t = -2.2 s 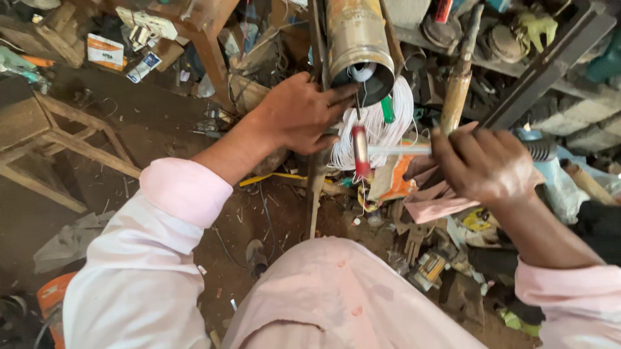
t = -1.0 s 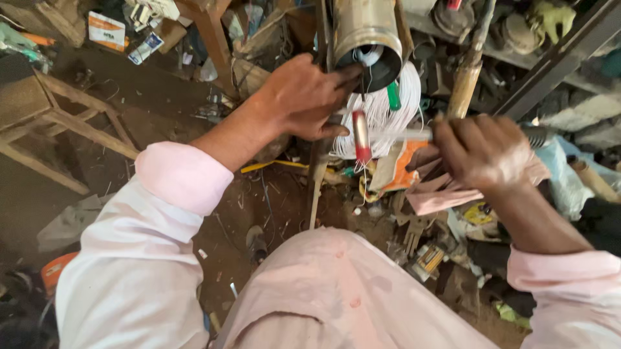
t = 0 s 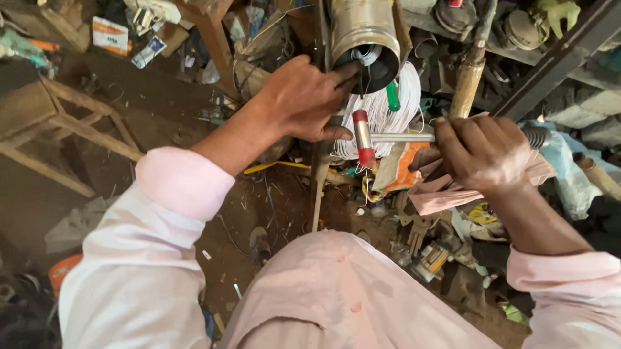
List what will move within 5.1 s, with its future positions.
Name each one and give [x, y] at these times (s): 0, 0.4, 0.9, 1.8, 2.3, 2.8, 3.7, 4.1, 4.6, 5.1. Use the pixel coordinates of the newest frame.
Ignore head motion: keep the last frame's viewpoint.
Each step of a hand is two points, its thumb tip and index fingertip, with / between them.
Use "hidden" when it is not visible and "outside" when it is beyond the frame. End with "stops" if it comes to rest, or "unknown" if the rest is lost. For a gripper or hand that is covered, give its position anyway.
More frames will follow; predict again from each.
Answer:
red-tipped mallet with steel shaft: [427, 138] [426, 135] [442, 204] [503, 288] [497, 279] [494, 281] [473, 157] [454, 132] [457, 139] [465, 151]
long flat metal strip: hidden hidden [328, 63] [335, 125] [363, 171] [386, 98] [379, 94] [380, 94] [384, 92] [388, 105]
left hand: [344, 140]/[342, 83] [344, 145]/[322, 94] [340, 120]/[326, 103] [344, 161]/[351, 159] [364, 218]/[374, 230] [392, 117]/[399, 137] [385, 115]/[392, 132] [384, 110]/[392, 128] [382, 103]/[389, 120] [392, 128]/[401, 151]
right hand: [430, 135]/[441, 117] [434, 123]/[438, 115] [441, 208]/[446, 201] [490, 306]/[493, 287] [470, 307]/[487, 282] [471, 316]/[487, 288] [467, 216]/[489, 170] [439, 195]/[444, 141] [446, 196]/[448, 142] [463, 210]/[474, 154]

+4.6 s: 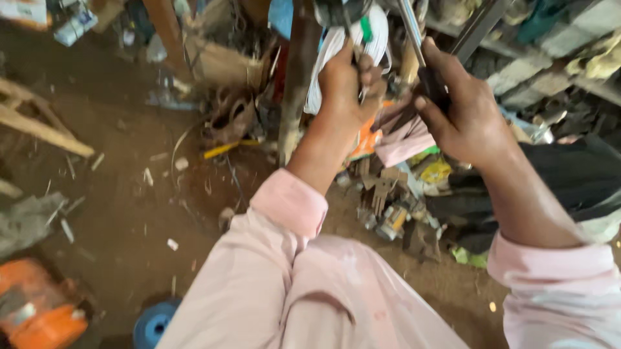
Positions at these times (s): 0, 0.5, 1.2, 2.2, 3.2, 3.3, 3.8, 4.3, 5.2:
red-tipped mallet with steel shaft: [419, 53] [426, 64] [431, 87] [412, 67] [413, 83] [423, 93] [429, 112] [427, 114] [410, 104]
long flat metal strip: [349, 29] [355, 37] [345, 39] [345, 36] [348, 61] [348, 90] [316, 63] [301, 20] hidden
left hand: [348, 41]/[356, 55] [359, 62]/[370, 81] [348, 56]/[356, 68] [346, 41]/[354, 54] [346, 83]/[358, 100] [344, 124]/[358, 137] [314, 101]/[328, 111] [283, 52]/[308, 54] [308, 77]/[314, 44]
right hand: [413, 110]/[412, 57] [427, 120]/[434, 67] [434, 131]/[442, 82] [410, 117]/[408, 63] [422, 132]/[423, 79] [432, 145]/[437, 94] [436, 159]/[440, 113] [427, 156]/[438, 112] [425, 115]/[420, 95]

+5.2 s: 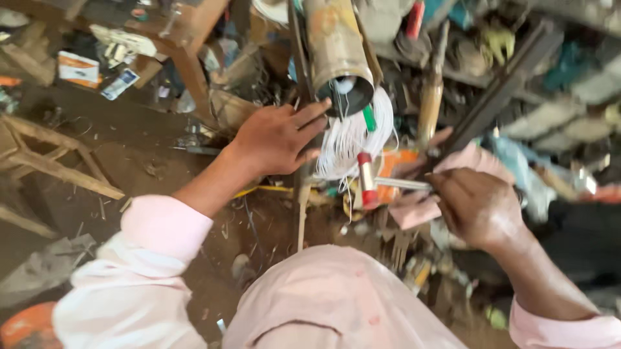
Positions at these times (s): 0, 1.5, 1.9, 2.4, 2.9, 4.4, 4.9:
red-tipped mallet with steel shaft: [422, 185] [407, 132] [407, 138] [404, 121] [405, 122] hidden hidden
left hand: [315, 156]/[321, 126] [331, 150]/[322, 113] [331, 151]/[313, 119] [334, 153]/[314, 119] [334, 153]/[308, 119] unknown
right hand: [439, 197]/[432, 178] [415, 127]/[419, 122] [411, 121]/[416, 121] [417, 119]/[417, 114] [413, 116]/[415, 113] [333, 106]/[341, 104] [350, 119]/[353, 114]

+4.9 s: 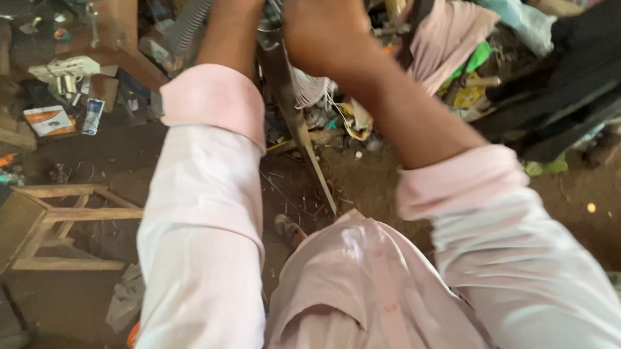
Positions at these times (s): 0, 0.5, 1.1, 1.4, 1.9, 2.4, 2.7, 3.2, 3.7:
red-tipped mallet with steel shaft: hidden hidden [287, 170] [299, 167] [310, 167] [252, 142] [221, 126] [177, 101] [195, 122]
thin metal rod: hidden [363, 108] [349, 168] [365, 181] [366, 176] [297, 140] [259, 119] [232, 128] [224, 166]
right hand: [294, 26]/[295, 20] [389, 156]/[417, 162] [376, 210]/[408, 207] [388, 233]/[408, 205] [412, 226]/[414, 219] [339, 182]/[341, 171] [299, 156]/[295, 145] [290, 67]/[279, 52] [321, 114]/[331, 105]

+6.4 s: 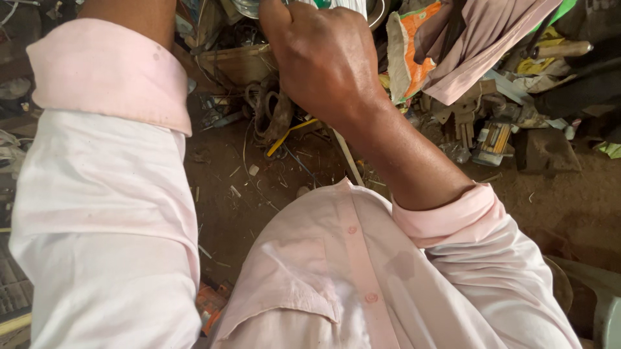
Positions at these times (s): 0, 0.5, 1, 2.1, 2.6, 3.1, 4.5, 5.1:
red-tipped mallet with steel shaft: hidden hidden hidden [210, 143] [198, 139] [236, 147] outside [47, 55]
long flat metal strip: hidden [302, 27] [339, 95] outside outside outside hidden [263, 28]
thin metal rod: hidden hidden [167, 70] hidden [237, 131] [321, 72] outside [310, 24]
right hand: [284, 35]/[279, 14] [382, 123]/[364, 91] [456, 185]/[440, 167] [272, 89]/[251, 57] [274, 168]/[276, 128] [354, 128]/[340, 109] [275, 120]/[288, 68] [310, 59]/[316, 55]

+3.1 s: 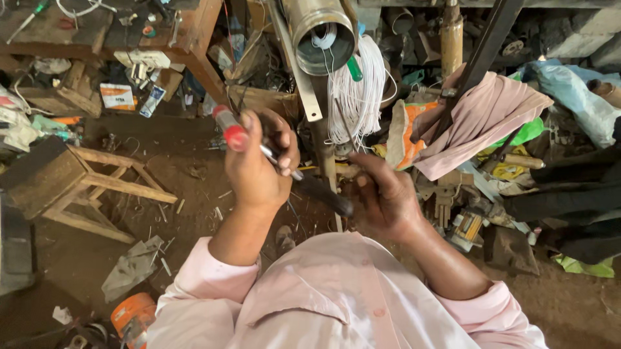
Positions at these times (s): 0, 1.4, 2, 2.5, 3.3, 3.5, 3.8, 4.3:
red-tipped mallet with steel shaft: [277, 161] [273, 52] [163, 63] [202, 117] [192, 56] [189, 32] [183, 28] [173, 23]
long flat metal strip: [296, 63] hidden [315, 88] [331, 179] [223, 92] [233, 100] [243, 109] [215, 73]
thin metal rod: [346, 128] [342, 77] [347, 95] [237, 182] [202, 113] hidden hidden hidden
left hand: [246, 115]/[273, 126] [266, 112]/[282, 81] [208, 107]/[219, 109] [235, 151]/[237, 149] [207, 80]/[205, 73] [193, 49]/[193, 48] [186, 24]/[185, 28] [237, 86]/[244, 95]
right hand: [360, 175]/[354, 158] [307, 151]/[327, 118] [340, 117]/[346, 116] [383, 258]/[383, 263] [232, 130]/[236, 114] [250, 129]/[252, 120] [250, 144]/[254, 134] [209, 99]/[215, 89]

